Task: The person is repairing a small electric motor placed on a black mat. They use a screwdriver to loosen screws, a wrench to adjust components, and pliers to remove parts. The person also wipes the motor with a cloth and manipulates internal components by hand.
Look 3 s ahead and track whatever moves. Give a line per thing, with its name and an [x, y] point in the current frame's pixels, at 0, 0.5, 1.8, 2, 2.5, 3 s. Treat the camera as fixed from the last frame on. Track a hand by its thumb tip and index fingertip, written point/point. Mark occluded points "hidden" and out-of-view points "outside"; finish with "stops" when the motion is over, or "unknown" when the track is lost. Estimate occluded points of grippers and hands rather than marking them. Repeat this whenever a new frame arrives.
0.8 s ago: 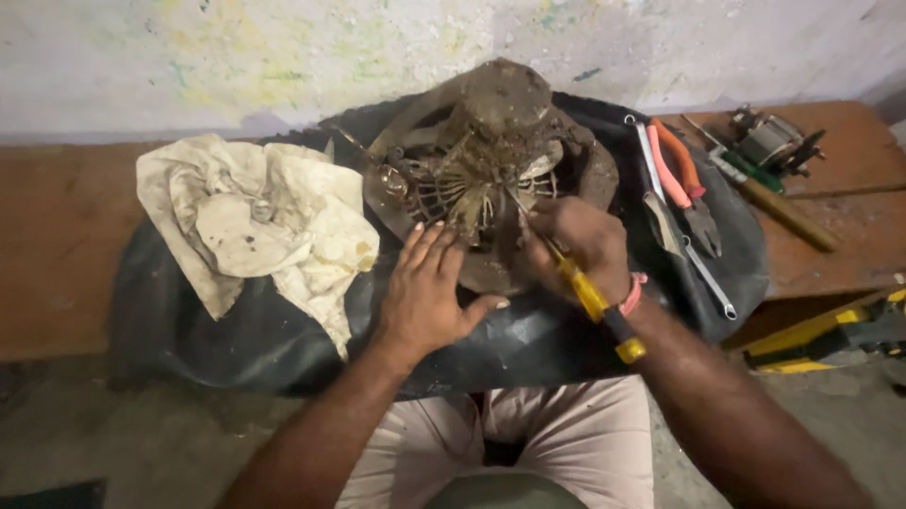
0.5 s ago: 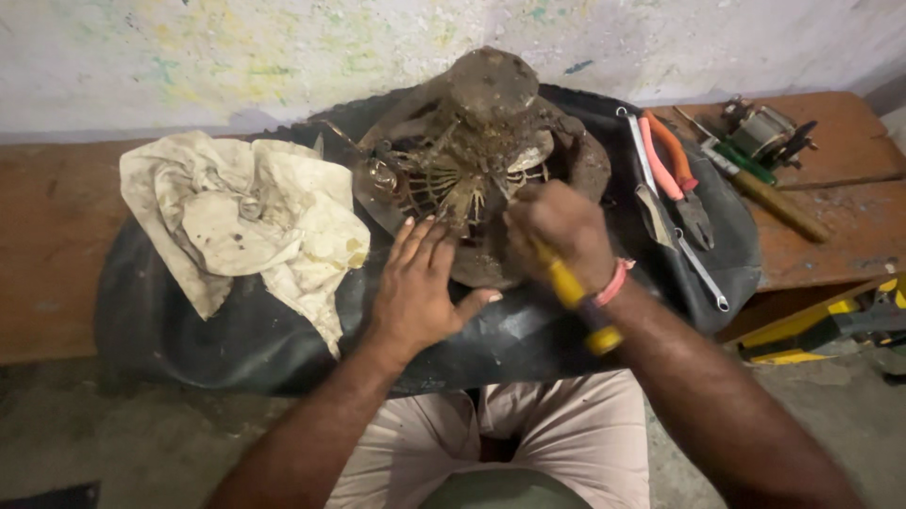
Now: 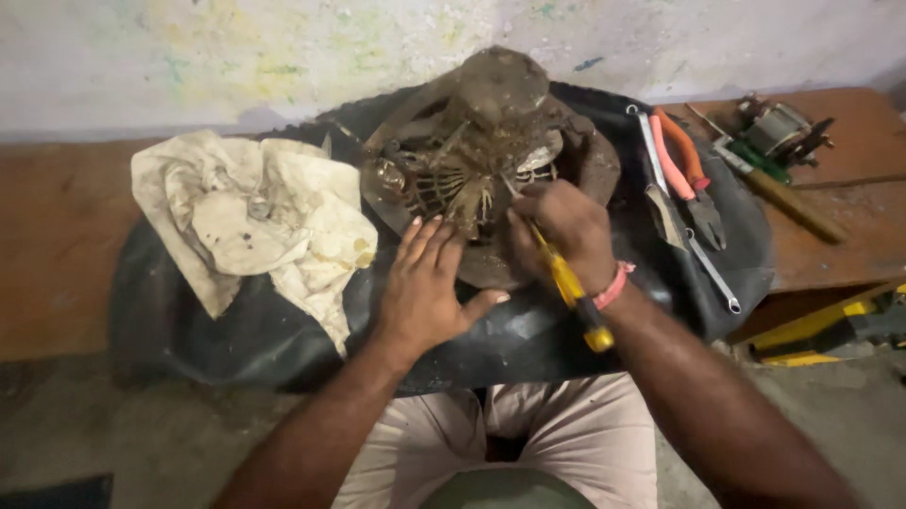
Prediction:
yellow and black screwdriver: [556, 266] [635, 268] [596, 263] [629, 229] [631, 229] [647, 193]
right hand: [515, 214]/[518, 202] [547, 226]/[553, 227] [542, 216]/[545, 210] [552, 188]/[556, 183] [549, 200]/[552, 198] [568, 184]/[572, 188]

